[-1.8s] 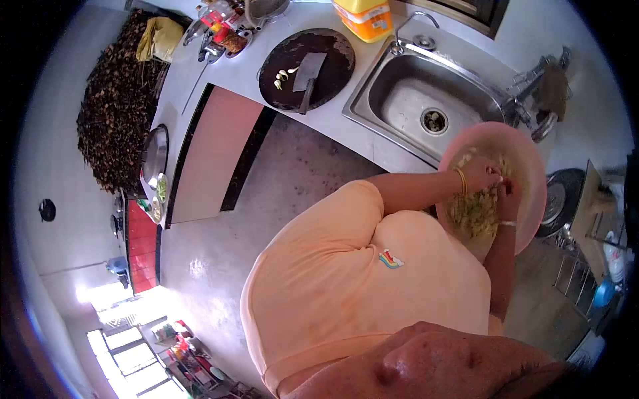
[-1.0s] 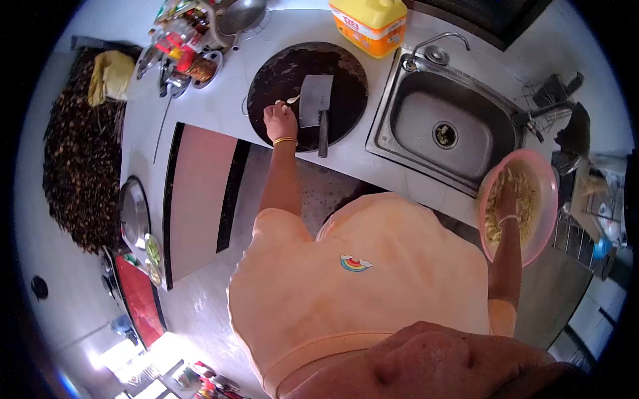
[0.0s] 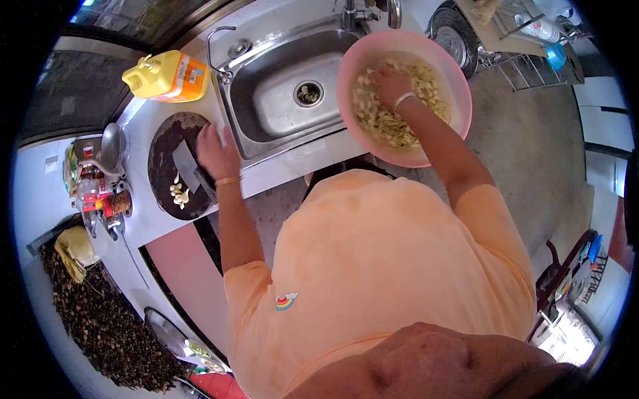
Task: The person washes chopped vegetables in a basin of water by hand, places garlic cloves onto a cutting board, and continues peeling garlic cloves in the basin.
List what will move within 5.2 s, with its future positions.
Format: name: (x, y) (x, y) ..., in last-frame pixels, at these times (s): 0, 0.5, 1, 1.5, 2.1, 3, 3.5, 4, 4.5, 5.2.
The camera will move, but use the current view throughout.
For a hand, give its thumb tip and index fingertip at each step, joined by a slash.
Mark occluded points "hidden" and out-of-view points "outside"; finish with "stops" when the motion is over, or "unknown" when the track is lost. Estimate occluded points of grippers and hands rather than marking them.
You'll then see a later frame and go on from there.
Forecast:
left hand: (226, 129)/(216, 123) (385, 83)/(385, 72) (394, 101)/(395, 90) (388, 101)/(383, 93) (387, 89)/(379, 85) (382, 85)/(379, 86) (393, 87)/(389, 84) (385, 84)/(382, 86) (394, 86)/(393, 87) (395, 87)/(393, 89)
right hand: (383, 85)/(377, 75) (397, 85)/(398, 78) (396, 91)/(395, 88) (402, 98)/(399, 89) (404, 87)/(405, 84) (405, 91)/(403, 88) (399, 86)/(394, 85) (407, 90)/(404, 85) (401, 90)/(396, 87) (403, 91)/(398, 90)

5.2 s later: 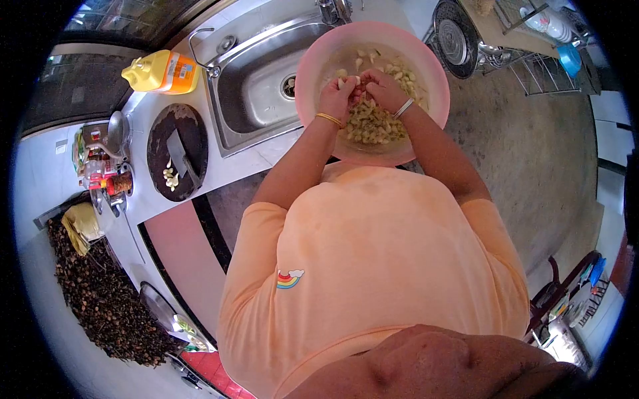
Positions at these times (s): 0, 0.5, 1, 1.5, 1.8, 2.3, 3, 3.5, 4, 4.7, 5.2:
handful of peeled garlic cloves: (344, 84) (346, 82) (350, 83) (355, 85) (352, 94) (352, 97) (348, 95) (349, 98) hidden hidden (342, 90)
left hand: (354, 79)/(354, 81) (336, 75)/(348, 72) (356, 77)/(361, 79) (369, 86)/(363, 79) (356, 76)/(357, 80) (358, 79)/(354, 85) (351, 74)/(351, 82) (351, 76)/(352, 85) (345, 75)/(347, 89) (355, 80)/(350, 89) (344, 72)/(342, 77)
right hand: (366, 83)/(362, 83) (371, 99)/(375, 98) (363, 77)/(360, 73) (364, 78)/(363, 84) (367, 75)/(365, 79) (366, 80)/(365, 81) (370, 79)/(373, 79) (360, 85)/(358, 80) (360, 92)/(361, 91) (361, 98)/(366, 97) (378, 78)/(385, 81)

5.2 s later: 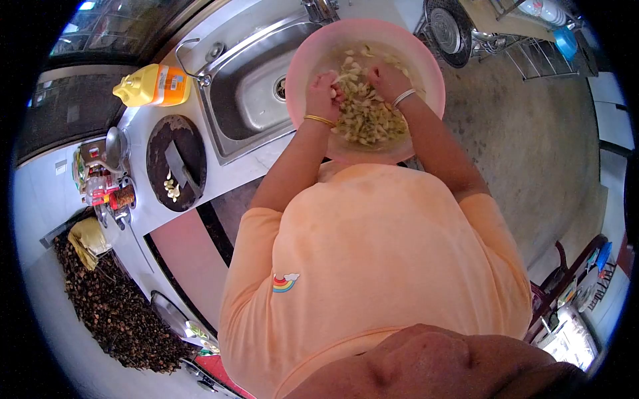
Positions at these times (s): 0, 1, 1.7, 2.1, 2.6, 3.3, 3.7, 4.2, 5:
handful of peeled garlic cloves: (333, 92) (327, 96) (338, 95) (344, 84) (322, 91) (325, 91) (327, 92) (335, 96) (329, 91)
left hand: (333, 73)/(333, 78) (317, 72)/(322, 81) (334, 75)/(340, 81) (342, 76)/(343, 82) (316, 76)/(323, 71) (318, 76)/(324, 74) (321, 76)/(327, 75) (337, 80)/(337, 76) (321, 74)/(322, 74)
right hand: (370, 76)/(377, 78) (348, 88)/(340, 77) (357, 69)/(356, 71) (352, 73)/(347, 72) (353, 83)/(351, 73) (358, 76)/(362, 73) (362, 69)/(368, 69) (357, 72)/(353, 66) (371, 82)/(368, 71)

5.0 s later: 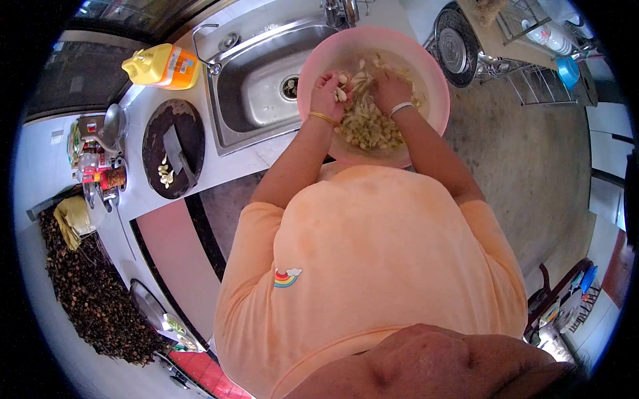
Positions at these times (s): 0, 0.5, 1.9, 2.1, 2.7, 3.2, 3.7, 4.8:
left hand: (335, 75)/(336, 75) (349, 83)/(348, 82) (331, 77)/(334, 76) (330, 77)/(332, 76) (329, 77)/(332, 77) (348, 79)/(347, 80) (345, 77)/(345, 74) (335, 75)/(342, 75)
right hand: (381, 90)/(379, 79) (360, 86)/(362, 84) (354, 107)/(353, 101) (350, 107)/(348, 99) (362, 85)/(362, 83) (367, 74)/(363, 77) (366, 85)/(365, 77) (365, 97)/(367, 91)

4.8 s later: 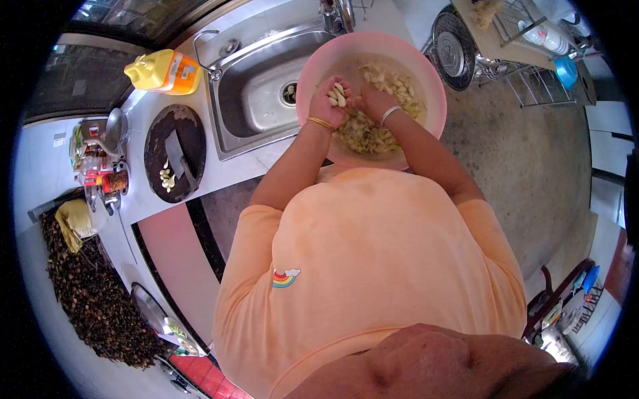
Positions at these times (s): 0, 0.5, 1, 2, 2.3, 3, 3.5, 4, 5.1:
handful of peeled garlic cloves: (337, 96) (337, 95) (339, 98) (346, 100) (346, 102) (347, 102) (351, 102) (334, 92) (334, 93)
left hand: (333, 80)/(340, 80) (334, 79)/(340, 81) (336, 82)/(340, 84) (350, 83)/(348, 81) (348, 81)/(349, 85) (347, 82)/(351, 86) (352, 82)/(356, 86) (327, 78)/(333, 77) (326, 77)/(333, 77)
right hand: (362, 101)/(365, 95) (363, 101)/(366, 96) (361, 89)/(363, 83) (360, 83)/(358, 85) (356, 90)/(354, 90) (358, 88)/(357, 95) (359, 89)/(360, 90) (367, 88)/(368, 85) (357, 117)/(355, 111)

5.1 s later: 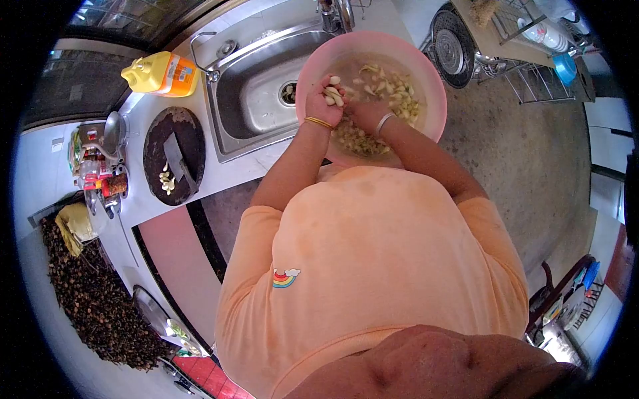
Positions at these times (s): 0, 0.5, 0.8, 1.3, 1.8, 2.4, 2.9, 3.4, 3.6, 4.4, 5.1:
handful of peeled garlic cloves: (333, 94) (337, 96) (341, 103) (341, 96) (340, 95) (345, 101) (335, 98) (234, 113) (181, 156) (147, 178) (146, 181)
left hand: (326, 78)/(333, 78) (330, 79)/(336, 80) (344, 84)/(345, 87) (337, 78)/(340, 80) (334, 77)/(342, 79) (349, 85)/(350, 85) (334, 80)/(341, 85) (257, 86)/(262, 82) (191, 139)/(193, 132) (156, 169)/(149, 169) (190, 127)/(175, 114)
right hand: (357, 118)/(355, 112) (363, 93)/(368, 93) (357, 89)/(360, 90) (359, 85)/(357, 92) (351, 110)/(350, 99) (355, 90)/(354, 100) (360, 84)/(361, 80) (356, 97)/(354, 90) (364, 104)/(364, 92) (366, 105)/(367, 98) (369, 97)/(368, 97)

